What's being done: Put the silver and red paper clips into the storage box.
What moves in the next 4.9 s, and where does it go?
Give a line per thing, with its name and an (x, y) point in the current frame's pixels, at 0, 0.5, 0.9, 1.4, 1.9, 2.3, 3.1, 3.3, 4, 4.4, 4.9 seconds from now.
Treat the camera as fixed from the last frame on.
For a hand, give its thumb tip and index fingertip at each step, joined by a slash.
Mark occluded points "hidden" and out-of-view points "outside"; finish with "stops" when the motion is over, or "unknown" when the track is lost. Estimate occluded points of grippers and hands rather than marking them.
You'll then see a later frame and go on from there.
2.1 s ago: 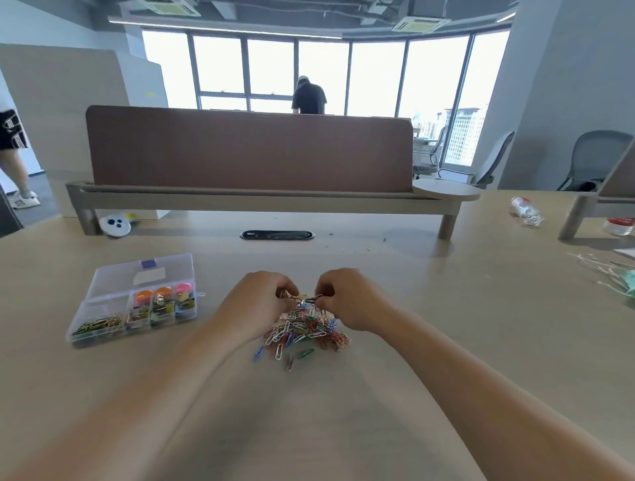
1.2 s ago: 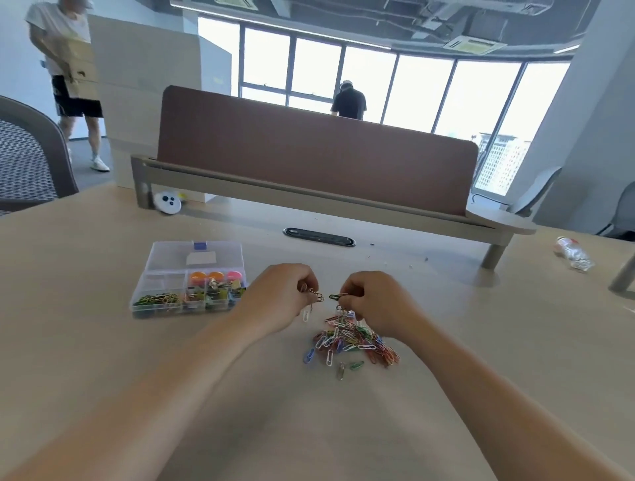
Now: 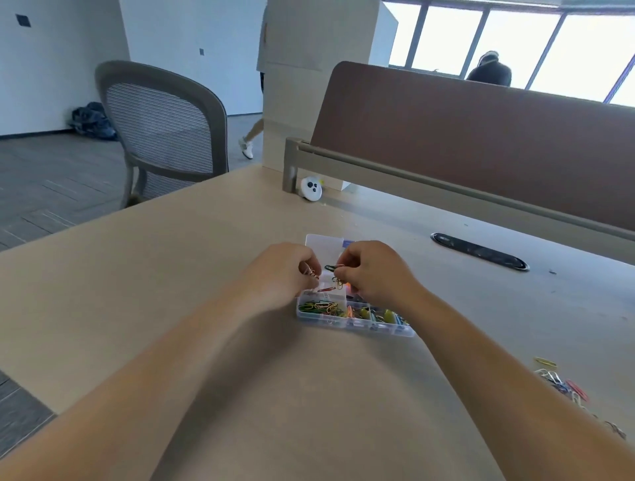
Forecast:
pile of colored paper clips: (566, 389) (566, 389) (566, 389) (566, 389) (566, 389) (566, 389) (566, 389) (553, 419) (575, 434) (551, 421) (559, 427)
small bunch of silver paper clips: (312, 273) (314, 276) (314, 289) hidden hidden hidden hidden hidden hidden hidden hidden
small bunch of dark and silver paper clips: (332, 271) (327, 279) (321, 289) hidden hidden hidden hidden hidden hidden hidden hidden
left hand: (316, 280)/(321, 273) (314, 277)/(316, 269) (312, 276)/(315, 277) (315, 282)/(323, 287) (373, 279)/(369, 291) (560, 385)/(546, 377) (570, 377)/(570, 372) (569, 381)/(567, 358) (587, 426)/(577, 392) (577, 451)/(543, 399) (582, 410)/(578, 407)
right hand: (335, 267)/(335, 269) (327, 275)/(327, 277) (322, 283)/(320, 282) (339, 284)/(323, 287) (397, 288)/(379, 291) (578, 379)/(563, 372) (602, 404)/(577, 380) (592, 392)/(571, 377) outside (611, 468)/(594, 412) (621, 430)/(629, 437)

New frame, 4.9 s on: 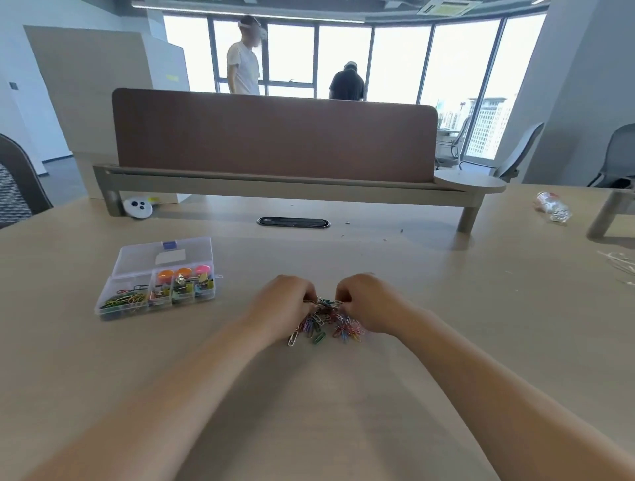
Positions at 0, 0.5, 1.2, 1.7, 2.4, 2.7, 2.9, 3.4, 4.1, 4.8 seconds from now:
few silver and red paper clips: (313, 303) (311, 291) (189, 272) (125, 277) (119, 280) hidden hidden hidden hidden hidden
small tangle of silver paper clips: (338, 303) (337, 292) (209, 275) (144, 274) (131, 277) (117, 292) (117, 292) hidden hidden hidden
left hand: (313, 301)/(315, 300) (311, 286)/(310, 287) (185, 267)/(184, 271) (128, 272)/(125, 275) (117, 276)/(120, 274) (111, 269)/(111, 268) (112, 272)/(115, 270) (124, 279)/(128, 282) (123, 265)/(118, 272) (279, 285)/(274, 281)
right hand: (340, 304)/(340, 305) (337, 290)/(337, 292) (206, 268)/(208, 273) (138, 264)/(140, 266) (128, 272)/(129, 274) (119, 278)/(121, 278) (119, 281)/(118, 278) (132, 271)/(124, 271) (151, 258)/(132, 268) (289, 280)/(287, 277)

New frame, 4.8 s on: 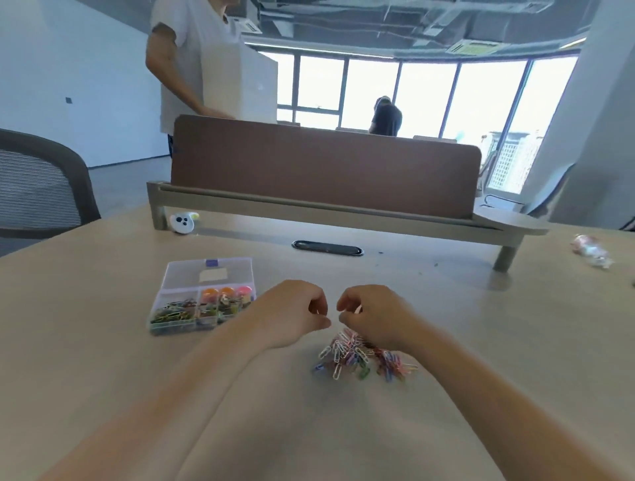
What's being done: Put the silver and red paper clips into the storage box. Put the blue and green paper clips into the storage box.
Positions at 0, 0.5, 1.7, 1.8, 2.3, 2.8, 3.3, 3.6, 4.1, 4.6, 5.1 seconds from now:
small bunch of red and silver paper clips: hidden hidden hidden hidden (360, 331) (345, 322) (257, 288) (197, 272) (175, 285) (166, 286) hidden
few silver paper clips: hidden hidden hidden hidden (378, 330) (368, 323) (278, 287) (220, 277) (192, 280) (178, 285) hidden
left hand: (331, 316)/(324, 311) (346, 373)/(335, 348) (357, 357)/(359, 339) (359, 347)/(361, 335) (360, 329)/(360, 327) (344, 321)/(342, 320) (255, 289)/(254, 293) (196, 271)/(196, 274) (175, 284)/(174, 285) (167, 284)/(172, 282) (148, 281)/(168, 279)
right hand: (339, 312)/(335, 308) (403, 371)/(408, 375) (368, 370)/(367, 337) (373, 355)/(367, 339) (374, 335)/(371, 331) (372, 328)/(372, 326) (281, 291)/(280, 292) (218, 283)/(218, 281) (190, 284)/(189, 282) (177, 287)/(176, 286) (168, 290)/(171, 284)

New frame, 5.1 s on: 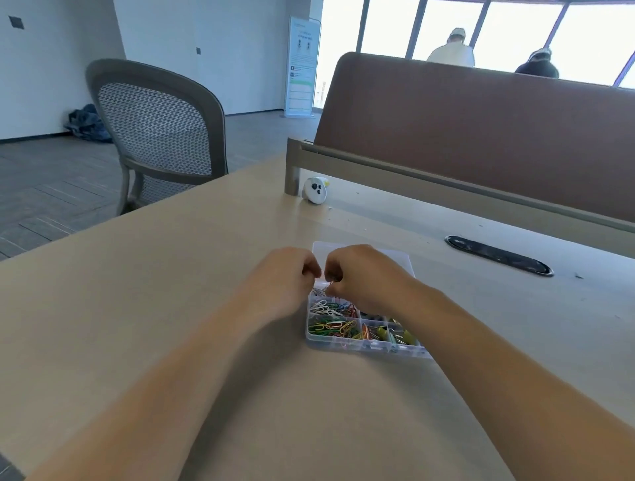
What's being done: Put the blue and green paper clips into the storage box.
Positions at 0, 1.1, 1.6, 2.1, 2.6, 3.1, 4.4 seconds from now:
pile of colored paper clips: (612, 475) (612, 475) (612, 475) (612, 475) (608, 467) (591, 458) (603, 474)
left hand: (304, 269)/(322, 269) (331, 279)/(336, 282) (445, 314)/(447, 325) outside/(590, 441) outside outside outside
right hand: (324, 285)/(325, 276) (355, 285)/(343, 291) (473, 316)/(457, 320) outside outside outside outside

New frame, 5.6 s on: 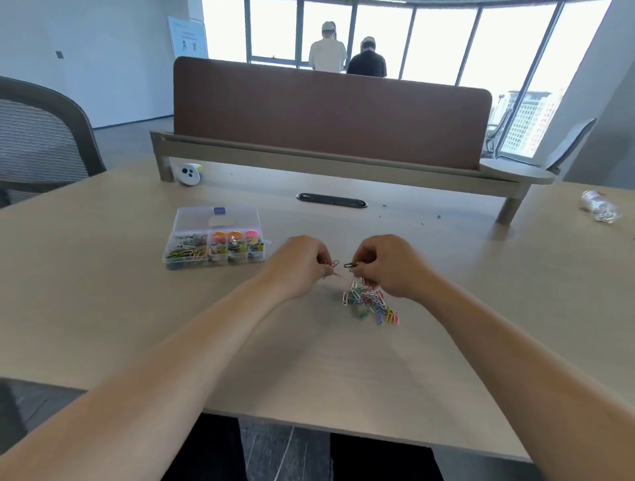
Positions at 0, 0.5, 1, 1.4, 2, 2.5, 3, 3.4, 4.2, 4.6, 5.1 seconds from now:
few red paper clips: (334, 267) (229, 231) (182, 235) (185, 230) (187, 240) hidden hidden hidden hidden hidden hidden
small bunch of dark and red paper clips: (351, 266) (255, 233) (196, 224) (196, 222) (195, 224) (191, 218) (179, 227) (179, 231) (191, 233) (190, 234) hidden
left hand: (334, 266)/(330, 267) (233, 233)/(233, 237) (182, 235)/(180, 237) (184, 229)/(182, 230) (183, 234)/(188, 231) (178, 222)/(179, 223) (171, 223)/(173, 224) (170, 226)/(174, 229) (170, 224)/(180, 227) stops
right hand: (355, 268)/(357, 268) (262, 235)/(264, 236) (200, 224)/(201, 223) (200, 223)/(199, 222) (198, 224)/(198, 223) (194, 218)/(194, 217) (180, 225)/(177, 225) (181, 230)/(174, 230) (194, 222)/(183, 221) (196, 223)/(183, 226) (183, 228)/(175, 228)

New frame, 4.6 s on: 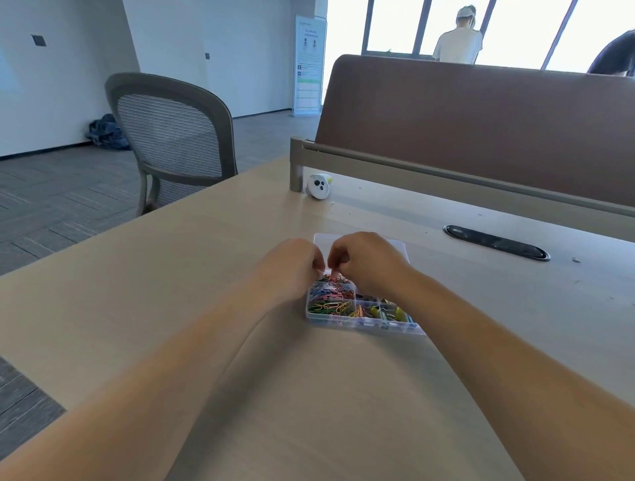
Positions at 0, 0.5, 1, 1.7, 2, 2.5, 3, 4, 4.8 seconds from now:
left hand: (316, 265)/(324, 265) (313, 260)/(320, 263) (310, 264)/(318, 268) (312, 263)/(317, 265) (310, 266)/(317, 269) (312, 266)/(330, 270) (304, 260)/(331, 263) (330, 271)/(350, 267) (330, 274)/(335, 273)
right hand: (342, 264)/(326, 265) (326, 267)/(316, 265) (317, 271)/(316, 272) (333, 263)/(328, 268) (334, 270)/(334, 275) (326, 269)/(334, 278) (323, 266)/(332, 273) (360, 284)/(363, 283) (344, 280)/(342, 277)

